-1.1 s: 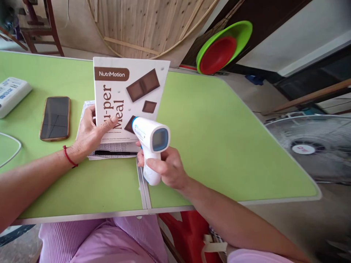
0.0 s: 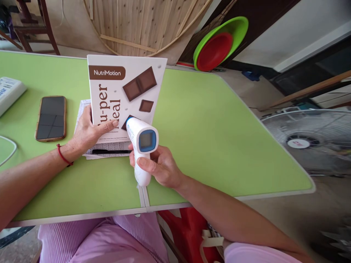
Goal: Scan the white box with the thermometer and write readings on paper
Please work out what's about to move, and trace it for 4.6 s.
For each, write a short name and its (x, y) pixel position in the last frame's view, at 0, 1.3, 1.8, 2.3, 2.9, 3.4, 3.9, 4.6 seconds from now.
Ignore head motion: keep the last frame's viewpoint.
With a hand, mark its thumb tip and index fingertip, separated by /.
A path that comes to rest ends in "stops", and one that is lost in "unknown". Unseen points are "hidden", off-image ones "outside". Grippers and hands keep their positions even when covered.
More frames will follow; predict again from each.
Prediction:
white NutriMotion box: (125, 96) hidden hidden (109, 81) stops
white and blue infrared thermometer: (143, 146) (143, 143) (148, 121) (144, 124) stops
black pen: (112, 151) (112, 151) (112, 151) (112, 151) (181, 130) (162, 140) stops
right hand: (133, 160)/(134, 159) (133, 163)/(135, 157) (141, 132)/(146, 118) (144, 132)/(140, 126) (144, 134)/(146, 136) (133, 142)/(135, 143) stops

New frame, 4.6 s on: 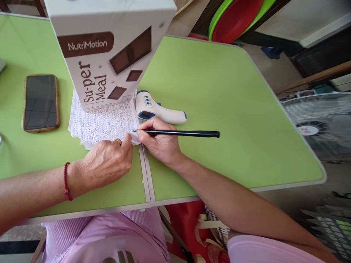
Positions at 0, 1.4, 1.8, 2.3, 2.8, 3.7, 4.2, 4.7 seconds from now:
black pen: (177, 133) (178, 134) (182, 132) (179, 132) (181, 132) (192, 136) (144, 107) (111, 151)
left hand: (115, 150)/(119, 151) (115, 150)/(119, 151) (114, 149)/(118, 151) (115, 149)/(120, 150) (114, 150)/(119, 150) (114, 150)/(117, 154) (76, 71)/(41, 30) (97, 98)/(78, 63)
right hand: (136, 130)/(139, 135) (138, 131)/(142, 136) (141, 129)/(143, 134) (140, 129)/(142, 134) (141, 130)/(143, 134) (145, 127)/(145, 128) (141, 134)/(136, 123) (127, 147)/(122, 146)

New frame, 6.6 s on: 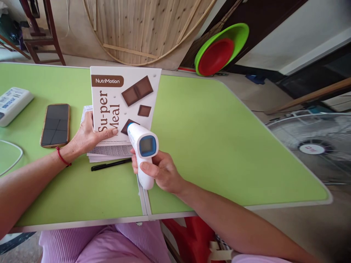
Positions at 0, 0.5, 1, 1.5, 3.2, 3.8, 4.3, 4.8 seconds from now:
white NutriMotion box: (124, 102) (125, 103) (125, 103) (125, 103) (107, 90) stops
white and blue infrared thermometer: (144, 152) (145, 151) (145, 152) (145, 152) (151, 127) stops
black pen: (113, 164) (113, 164) (113, 164) (113, 164) (114, 164) (191, 119) (168, 141) (167, 145)
right hand: (137, 164)/(135, 164) (138, 162)/(136, 164) (137, 161)/(136, 164) (136, 161)/(137, 163) (135, 156)/(130, 157) (153, 140)/(152, 141) (136, 144)/(140, 146) (135, 143)/(140, 148)

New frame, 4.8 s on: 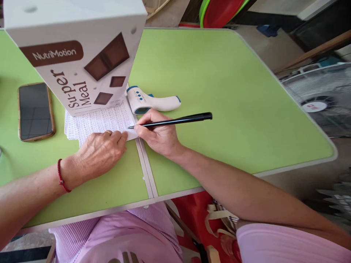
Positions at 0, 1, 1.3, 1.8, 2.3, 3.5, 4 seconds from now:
black pen: (171, 121) (172, 121) (172, 122) (175, 121) (174, 121) (175, 121) (184, 121)
left hand: (112, 142)/(117, 143) (118, 141)/(120, 140) (114, 141)/(118, 140) (113, 142)/(120, 139) (114, 142)/(120, 139) (119, 144)/(121, 138) (119, 143)/(121, 139)
right hand: (132, 124)/(139, 130) (131, 125)/(140, 130) (132, 125)/(140, 131) (132, 124)/(142, 130) (132, 125)/(142, 130) (136, 123)/(143, 130) (139, 121)/(145, 126)

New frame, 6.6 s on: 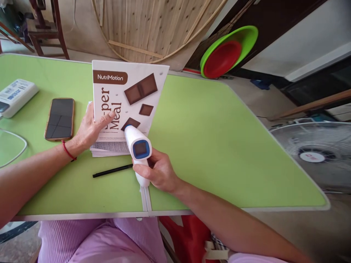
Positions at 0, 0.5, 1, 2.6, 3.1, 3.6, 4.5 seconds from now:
white NutriMotion box: hidden (127, 99) (127, 98) (126, 95) (110, 88) stops
white and blue infrared thermometer: (139, 153) (143, 150) (143, 149) (147, 146) (147, 129) (155, 129) (155, 129)
black pen: (114, 170) (114, 170) (114, 170) (114, 170) (114, 170) (114, 170) (173, 145)
right hand: (129, 167)/(137, 162) (131, 162)/(135, 159) (130, 160)/(136, 160) (137, 158)/(139, 156) (144, 136)/(147, 124) (140, 154)/(136, 154) (142, 145)/(143, 146)

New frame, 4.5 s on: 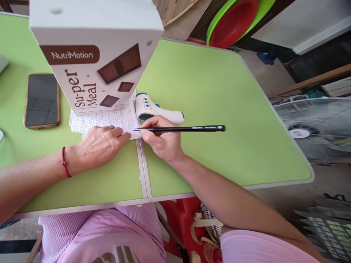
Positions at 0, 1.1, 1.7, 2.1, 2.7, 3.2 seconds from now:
black pen: (180, 129) (172, 132) (173, 131) (175, 131) (175, 131) (178, 130)

